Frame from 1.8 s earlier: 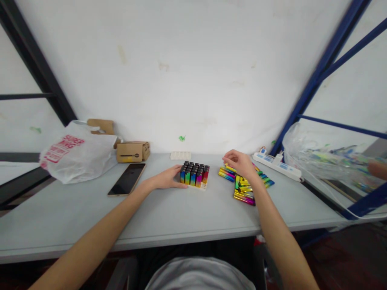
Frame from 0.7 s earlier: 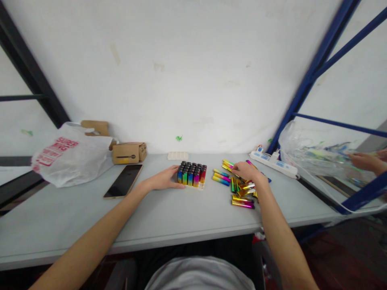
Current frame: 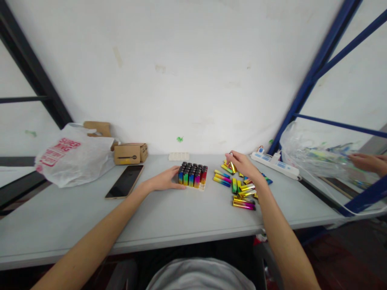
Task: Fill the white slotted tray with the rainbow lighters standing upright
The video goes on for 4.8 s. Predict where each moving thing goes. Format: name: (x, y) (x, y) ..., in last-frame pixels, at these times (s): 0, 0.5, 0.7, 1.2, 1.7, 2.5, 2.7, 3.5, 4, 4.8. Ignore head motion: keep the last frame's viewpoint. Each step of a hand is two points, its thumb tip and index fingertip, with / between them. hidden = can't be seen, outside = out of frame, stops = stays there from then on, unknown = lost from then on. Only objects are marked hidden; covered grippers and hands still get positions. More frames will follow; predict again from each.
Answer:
rainbow lighter: (232, 164) (225, 163) (221, 165) (215, 169) (204, 178) hidden hidden hidden hidden hidden
blue and gold rainbow lighter: (222, 181) (222, 181) (222, 181) (222, 181) (222, 181) (222, 181) (218, 182) (227, 155) (224, 158) (221, 166)
right hand: (225, 155)/(230, 164) (217, 159)/(228, 167) (216, 164)/(224, 170) (210, 165)/(217, 173) (204, 180)/(207, 180) (222, 175)/(223, 176) (224, 186)/(224, 183) (221, 151)/(220, 157) (216, 154)/(216, 162) (210, 162)/(217, 170)

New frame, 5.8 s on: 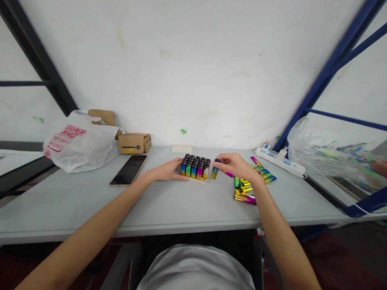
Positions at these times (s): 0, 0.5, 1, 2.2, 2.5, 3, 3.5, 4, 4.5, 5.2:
white slotted tray: (182, 149) (182, 149) (182, 149) (181, 148) (182, 148) (186, 157) (202, 169) (204, 168) (211, 171) (215, 170)
blue and gold rainbow lighter: (216, 168) (206, 173) (206, 174) hidden hidden hidden hidden hidden hidden hidden
pink and gold rainbow lighter: (226, 170) (226, 170) (226, 170) (226, 170) (226, 170) (223, 171) (224, 156) (232, 152) stops
left hand: (188, 180)/(191, 162) (188, 181)/(191, 163) (188, 180)/(191, 163) (201, 154)/(193, 147) (201, 152)/(190, 144) (187, 164)/(189, 159) (194, 175)/(191, 160) (197, 174)/(196, 160) (203, 174)/(205, 160) (207, 174)/(209, 162)
right hand: (212, 164)/(215, 168) (204, 173)/(211, 171) (203, 176)/(212, 176) (222, 169)/(221, 165) (221, 169)/(221, 166) (221, 173)/(223, 169) (219, 159)/(218, 157) (226, 145)/(223, 156) (220, 148)/(226, 160) (221, 150)/(225, 160)

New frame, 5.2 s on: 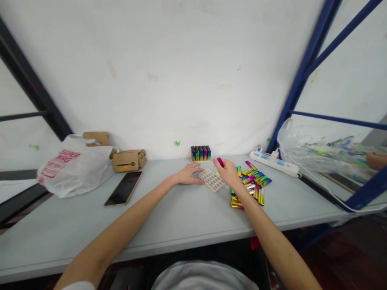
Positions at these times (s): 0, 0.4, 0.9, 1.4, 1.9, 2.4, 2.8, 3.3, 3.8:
white slotted tray: (212, 180) (217, 188) (217, 187) (214, 190) (200, 185) (204, 186) stops
pink and gold rainbow lighter: (221, 164) (214, 168) (212, 174) (205, 176) (194, 173) stops
blue and gold rainbow lighter: hidden hidden hidden hidden (221, 177) (217, 165) (218, 160) (217, 160) hidden
left hand: (204, 185)/(205, 172) (204, 191)/(204, 189) (210, 195)/(211, 176) (208, 198)/(206, 181) (196, 193)/(194, 177) stops
right hand: (213, 159)/(219, 169) (210, 165)/(214, 172) (211, 175)/(213, 177) (204, 182)/(205, 180) (219, 175)/(220, 177) (214, 167)/(214, 164) (214, 157)/(213, 157) (215, 152)/(214, 163) unknown

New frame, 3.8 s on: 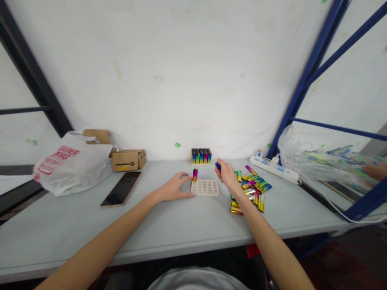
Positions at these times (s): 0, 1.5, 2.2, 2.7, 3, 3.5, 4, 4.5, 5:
green and gold rainbow lighter: hidden hidden hidden hidden (224, 175) (222, 169) (222, 164) (219, 168) (214, 169)
left hand: (194, 196)/(194, 179) (203, 201)/(200, 183) (204, 201)/(202, 183) (198, 197)/(198, 182) (194, 194)/(194, 181) (196, 196)/(195, 182) stops

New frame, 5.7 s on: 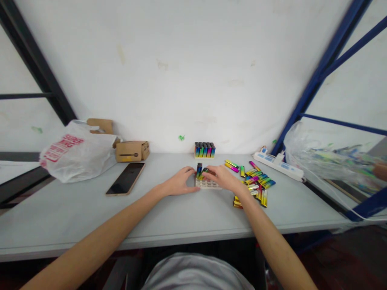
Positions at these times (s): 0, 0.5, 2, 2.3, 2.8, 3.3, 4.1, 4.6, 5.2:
green and gold rainbow lighter: hidden hidden (227, 171) (225, 173) (227, 172) (226, 164) (223, 159) (221, 162) (205, 174)
right hand: (203, 174)/(207, 179) (201, 178)/(204, 181) (225, 175)/(225, 173) (224, 178)/(226, 176) (224, 177)/(226, 170) (223, 161)/(222, 165) (214, 154)/(221, 165) (214, 159)/(220, 168) (203, 169)/(212, 179)

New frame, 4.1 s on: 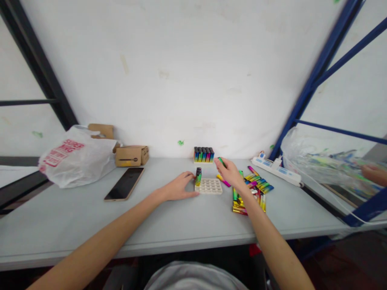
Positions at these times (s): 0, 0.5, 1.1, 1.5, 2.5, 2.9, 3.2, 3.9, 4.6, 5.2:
green and gold rainbow lighter: (222, 164) (220, 167) (204, 179) (200, 183) (198, 183) (198, 183) (198, 183) (198, 183) hidden hidden
pink and gold rainbow lighter: (224, 180) hidden hidden hidden (224, 173) (225, 162) (224, 161) (221, 164) (201, 184) (200, 185)
right hand: (213, 159)/(220, 170) (212, 164)/(219, 173) (202, 174)/(211, 184) (201, 181)/(204, 186) (224, 175)/(227, 174) (224, 155)/(223, 159) (218, 156)/(219, 164) (214, 161)/(218, 169) (201, 182)/(208, 188) (197, 186)/(206, 190)

